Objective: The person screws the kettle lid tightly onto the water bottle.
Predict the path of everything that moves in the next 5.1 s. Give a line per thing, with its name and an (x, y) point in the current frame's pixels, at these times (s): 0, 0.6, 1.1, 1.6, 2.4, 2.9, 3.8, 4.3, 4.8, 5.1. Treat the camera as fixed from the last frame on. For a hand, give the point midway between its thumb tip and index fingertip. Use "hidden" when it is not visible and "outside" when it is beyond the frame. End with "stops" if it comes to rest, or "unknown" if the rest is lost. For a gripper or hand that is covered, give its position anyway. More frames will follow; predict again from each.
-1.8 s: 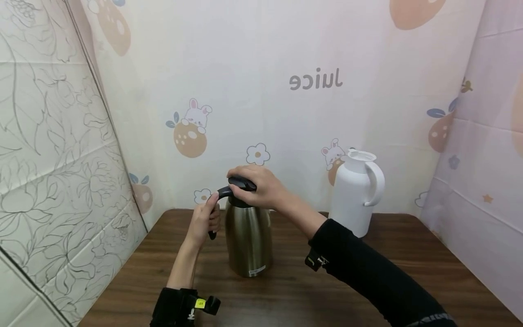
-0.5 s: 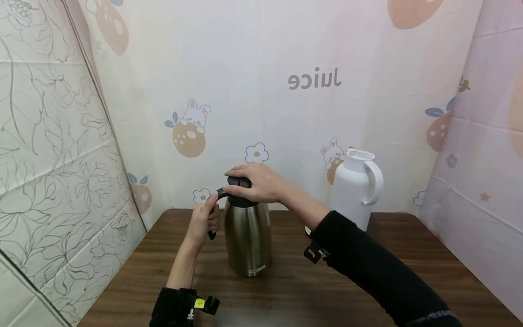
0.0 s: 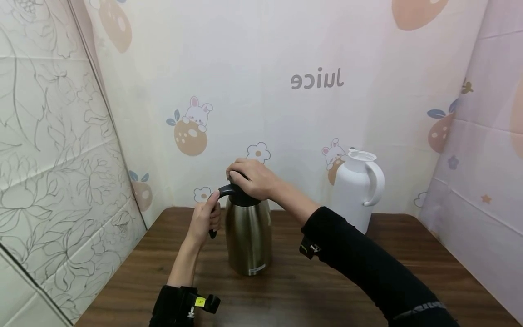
right hand: (236, 176) (239, 177) (242, 180) (234, 180) (238, 181) (239, 182) (256, 192) (265, 199) (263, 218) (264, 220)

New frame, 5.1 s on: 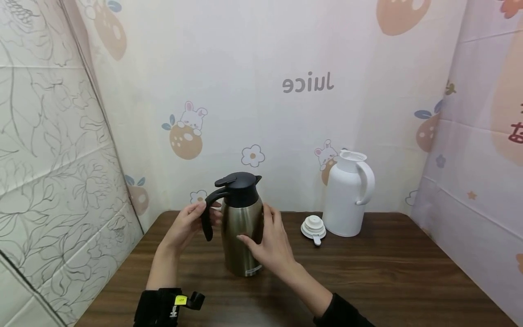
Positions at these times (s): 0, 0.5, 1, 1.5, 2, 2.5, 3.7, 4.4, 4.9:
stainless steel thermos kettle with black handle: (242, 234) (237, 230) (236, 226) (236, 225) (235, 222) (236, 221) (227, 208) (223, 201) (224, 200)
black kettle lid: (240, 179) (232, 177) (230, 174) (230, 174) (229, 172) (229, 172) (221, 163) (217, 158) (217, 159)
left hand: (219, 208) (220, 213) (229, 218) (228, 220) (228, 215) (233, 212) (228, 196) (223, 189) (223, 189)
right hand: (258, 220) (257, 216) (258, 212) (258, 213) (257, 212) (257, 211) (249, 199) (244, 194) (243, 192)

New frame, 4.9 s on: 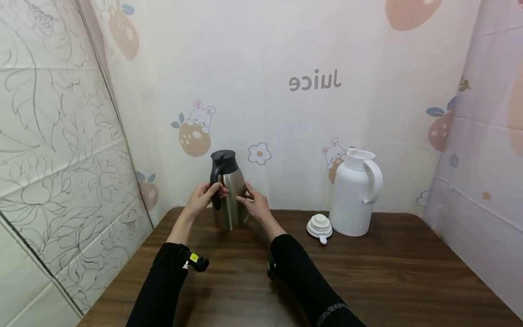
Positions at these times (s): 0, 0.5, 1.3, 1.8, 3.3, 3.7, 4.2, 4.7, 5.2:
white kettle lid: (320, 226) (320, 226) (320, 226) (320, 226) (320, 226) (320, 226) (315, 232) (312, 240) (312, 240)
left hand: (229, 186) (228, 186) (227, 186) (219, 182) (274, 200) (278, 207) (279, 214) stops
right hand: (249, 189) (249, 189) (254, 196) (266, 208) (321, 207) (318, 216) (319, 227) (313, 234) (318, 228)

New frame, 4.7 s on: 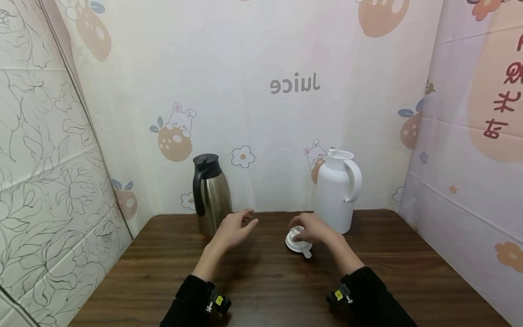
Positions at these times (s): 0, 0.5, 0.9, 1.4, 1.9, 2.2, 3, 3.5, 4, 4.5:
white kettle lid: (298, 240) (298, 241) (297, 241) (296, 240) (296, 224) (298, 220) (302, 214) (307, 212) stops
left hand: (263, 216) (262, 217) (263, 218) (265, 221) (264, 223) (264, 224) stops
right hand: (299, 235) (304, 228) (302, 231) (298, 228) (299, 217) (301, 210) (312, 202) (311, 199) (312, 200) (315, 197)

